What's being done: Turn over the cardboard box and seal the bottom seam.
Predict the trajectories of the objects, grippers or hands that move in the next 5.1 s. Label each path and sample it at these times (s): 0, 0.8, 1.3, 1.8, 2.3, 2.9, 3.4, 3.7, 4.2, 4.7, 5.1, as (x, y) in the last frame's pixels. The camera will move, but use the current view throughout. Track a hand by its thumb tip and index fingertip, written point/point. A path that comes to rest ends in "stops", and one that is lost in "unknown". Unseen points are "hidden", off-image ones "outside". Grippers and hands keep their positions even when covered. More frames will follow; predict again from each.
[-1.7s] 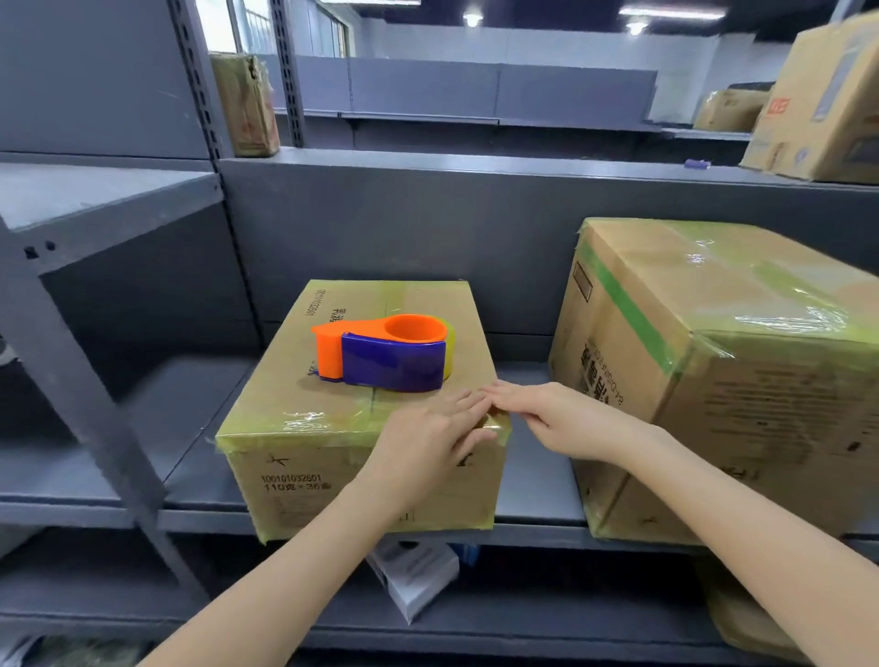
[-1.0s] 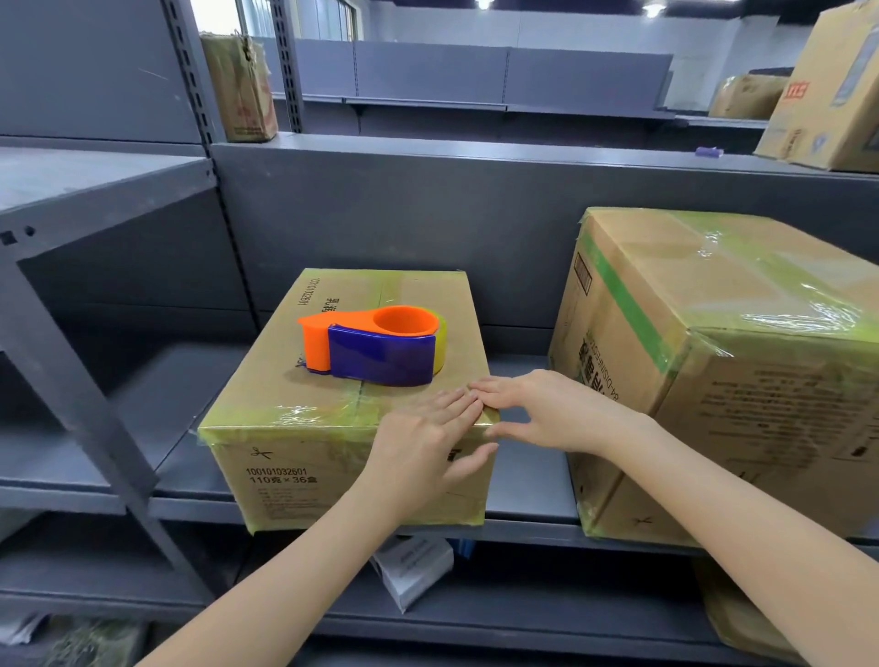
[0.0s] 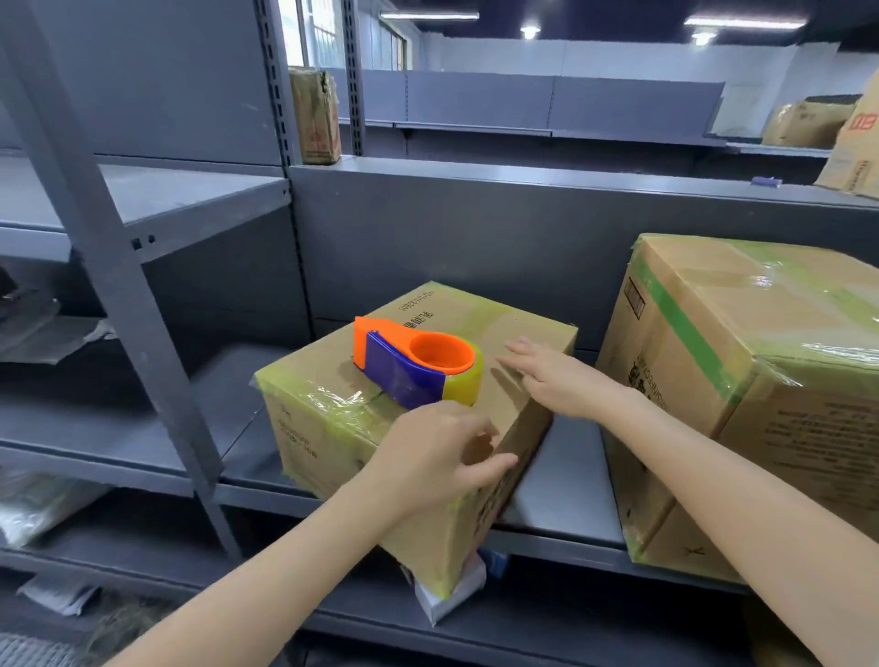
small cardboard box: (412, 419) (450, 419) (441, 430) (427, 437) (436, 439) (424, 399) stops
orange and blue tape dispenser: (415, 363) (400, 354) (381, 345) (379, 339) (409, 321) (425, 292) (431, 286) (434, 288) (464, 287) (459, 318) (454, 330)
left hand: (514, 454)/(493, 434) (424, 449)/(431, 420) (372, 442)/(424, 426) (570, 517)/(518, 419) (355, 493)/(414, 426) (346, 420)/(397, 371) (429, 309)/(415, 280) (430, 296)/(419, 297) (437, 304)/(450, 316) (385, 301)/(399, 313) (390, 312)/(395, 317)
right hand: (525, 373)/(493, 350) (517, 417)/(506, 372) (495, 471)/(482, 419) (501, 405)/(490, 378) (471, 477)/(452, 408) (431, 420)/(431, 371) (442, 394)/(429, 376) (444, 392)/(430, 374) (458, 329)/(483, 268) (480, 327)/(465, 269) (471, 338)/(460, 276)

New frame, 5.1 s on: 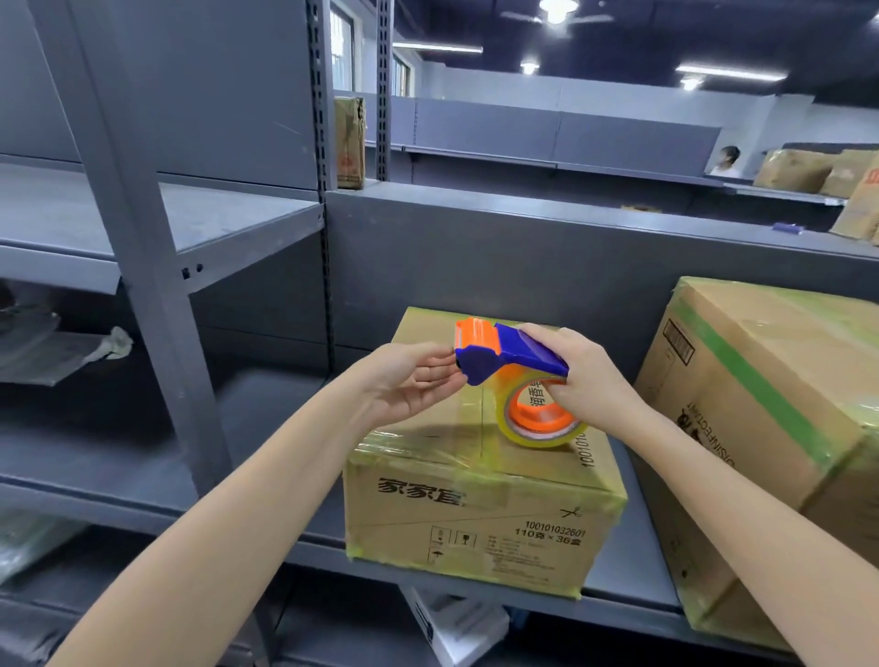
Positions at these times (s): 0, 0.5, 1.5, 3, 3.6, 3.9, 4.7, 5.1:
orange and blue tape dispenser: (522, 378) (511, 390) (522, 432) (537, 454) (521, 452) (533, 457) (602, 477) (582, 490)
left hand: (455, 357)/(460, 362) (446, 389)/(444, 392) (356, 405)/(355, 414) (351, 426)/(358, 421) (404, 475)/(406, 446) (407, 466)/(405, 443) (470, 509)/(476, 461) (441, 500)/(450, 462)
right hand: (531, 384)/(522, 319) (512, 393)/(485, 326) (517, 411)/(464, 359) (518, 422)/(450, 396) (505, 421)/(438, 397) (524, 426)/(451, 398) (573, 441)/(504, 412) (553, 455)/(487, 419)

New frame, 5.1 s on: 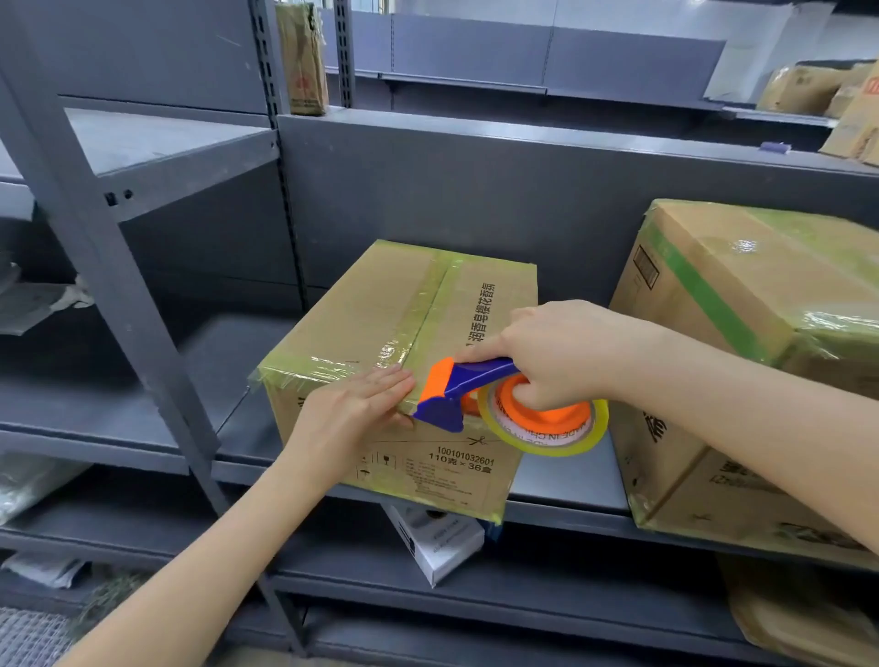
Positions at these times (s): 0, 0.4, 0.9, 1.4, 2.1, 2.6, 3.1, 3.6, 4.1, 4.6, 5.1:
orange and blue tape dispenser: (512, 396) (601, 422) (602, 421) (663, 461) (627, 442) (601, 449) (573, 323) (429, 317) stops
left hand: (399, 421)/(408, 386) (401, 422)/(407, 382) (470, 446)/(475, 400) (478, 435)/(478, 400) (475, 433)/(476, 399) (481, 424)/(479, 403) (491, 449)/(504, 403) (318, 380)/(323, 365) (292, 374)/(283, 409) (288, 378)/(272, 399) (248, 384)/(259, 380)
right hand: (496, 370)/(433, 339) (585, 391)/(515, 351) (586, 388)/(516, 349) (645, 439)/(582, 384) (603, 398)/(543, 368) (578, 422)/(526, 394) (562, 325)/(568, 252) (429, 363)/(423, 302) (306, 383)/(284, 350) (308, 398)/(278, 360) (342, 393)/(316, 345)

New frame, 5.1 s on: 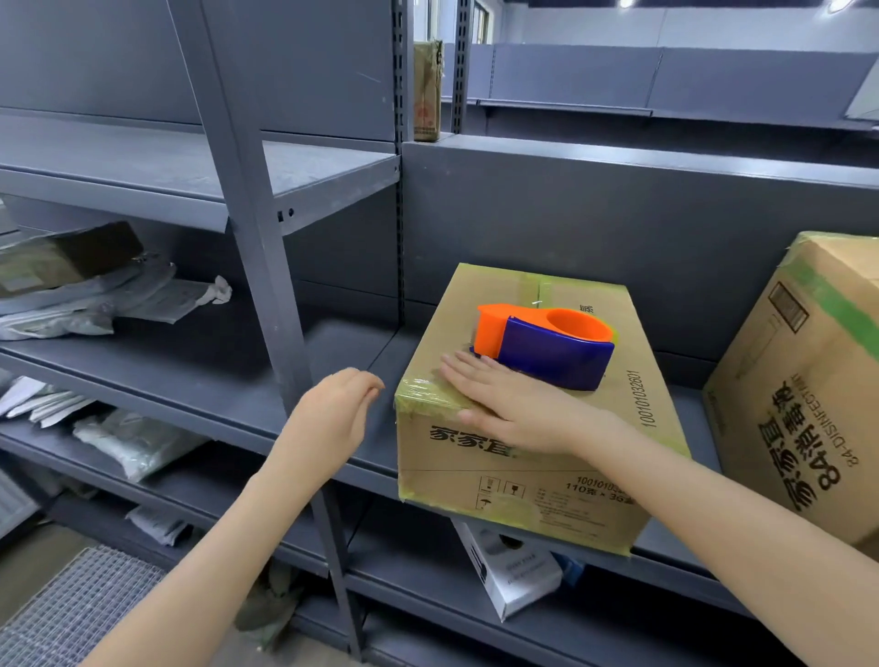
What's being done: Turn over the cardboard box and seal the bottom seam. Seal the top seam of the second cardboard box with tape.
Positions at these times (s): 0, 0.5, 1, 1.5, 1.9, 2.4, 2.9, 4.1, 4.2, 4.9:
small cardboard box: (533, 406) (533, 406) (533, 406) (533, 406) (533, 406) (533, 406) (533, 406) (525, 388) (525, 386) outside
left hand: (367, 389)/(375, 387) (528, 425)/(517, 403) (575, 424)/(564, 400) (665, 457)/(658, 438) (668, 458)/(664, 437) (673, 461)/(660, 438) (675, 464)/(653, 441) (547, 417)/(519, 407) (552, 420)/(527, 408) outside
right hand: (455, 409)/(432, 359) (535, 434)/(515, 376) (604, 429)/(574, 378) (690, 455)/(645, 400) (663, 466)/(642, 402) (655, 457)/(636, 402) (658, 453)/(638, 405) (587, 440)/(589, 377) (594, 436)/(590, 380) outside

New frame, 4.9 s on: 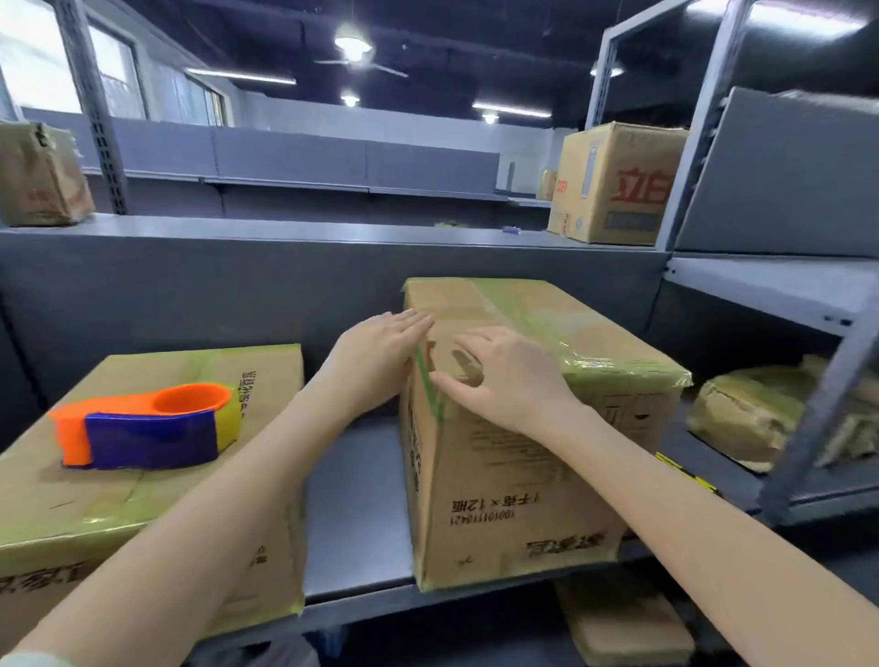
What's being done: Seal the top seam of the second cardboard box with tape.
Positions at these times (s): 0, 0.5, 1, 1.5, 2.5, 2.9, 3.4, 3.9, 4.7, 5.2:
orange and blue tape dispenser: (147, 426) (147, 426) (147, 426) (147, 426) (147, 426) (147, 426) (147, 426) (168, 428) (178, 429) (212, 420)
large cardboard box with green stripe: (529, 426) (528, 427) (493, 432) (485, 430) (487, 436) (480, 431) (503, 427) (500, 419) stops
left hand: (409, 340)/(426, 317) (418, 374)/(449, 327) (457, 371)/(463, 343) (427, 374)/(452, 317) (494, 391)/(446, 326) (487, 379)/(430, 333) (412, 373)/(393, 329) (39, 427)/(55, 381) (51, 426)/(64, 423) (66, 431)/(73, 432)
right hand: (430, 369)/(449, 349) (461, 380)/(479, 358) (536, 411)/(516, 363) (489, 401)/(498, 350) (544, 403)/(532, 340) (541, 382)/(519, 332) (472, 361)/(487, 334) (184, 416)/(211, 429) (133, 411)/(173, 405) (151, 372)/(130, 361)

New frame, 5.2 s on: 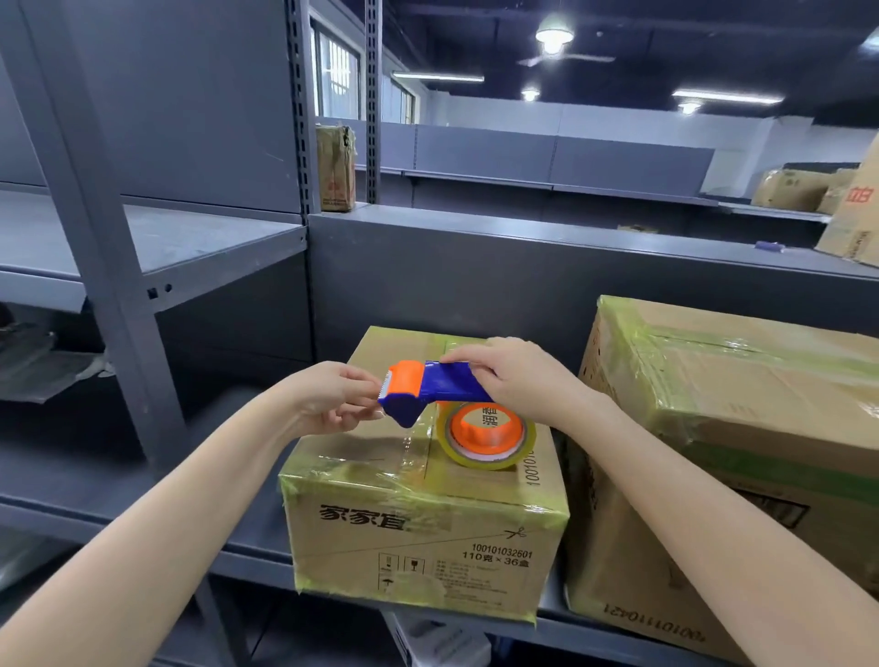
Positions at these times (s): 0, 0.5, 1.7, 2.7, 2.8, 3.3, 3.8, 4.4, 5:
orange and blue tape dispenser: (459, 406) (490, 372) outside outside outside (856, 314) (868, 316) (848, 316) (874, 313)
left hand: (383, 396)/(387, 398) (404, 357)/(404, 364) (680, 308)/(699, 303) (602, 304)/(602, 306) (613, 309)/(606, 314) (622, 349)/(626, 358) (624, 344)/(595, 377) (692, 350)/(684, 319) (728, 364)/(685, 329)
right hand: (461, 361)/(438, 346) (487, 367)/(448, 304) (799, 295)/(758, 247) (800, 299)/(725, 279) (793, 301)/(720, 283) (778, 304)/(708, 290) (777, 310)/(706, 296) (785, 295)/(743, 292) (781, 285)/(702, 276)

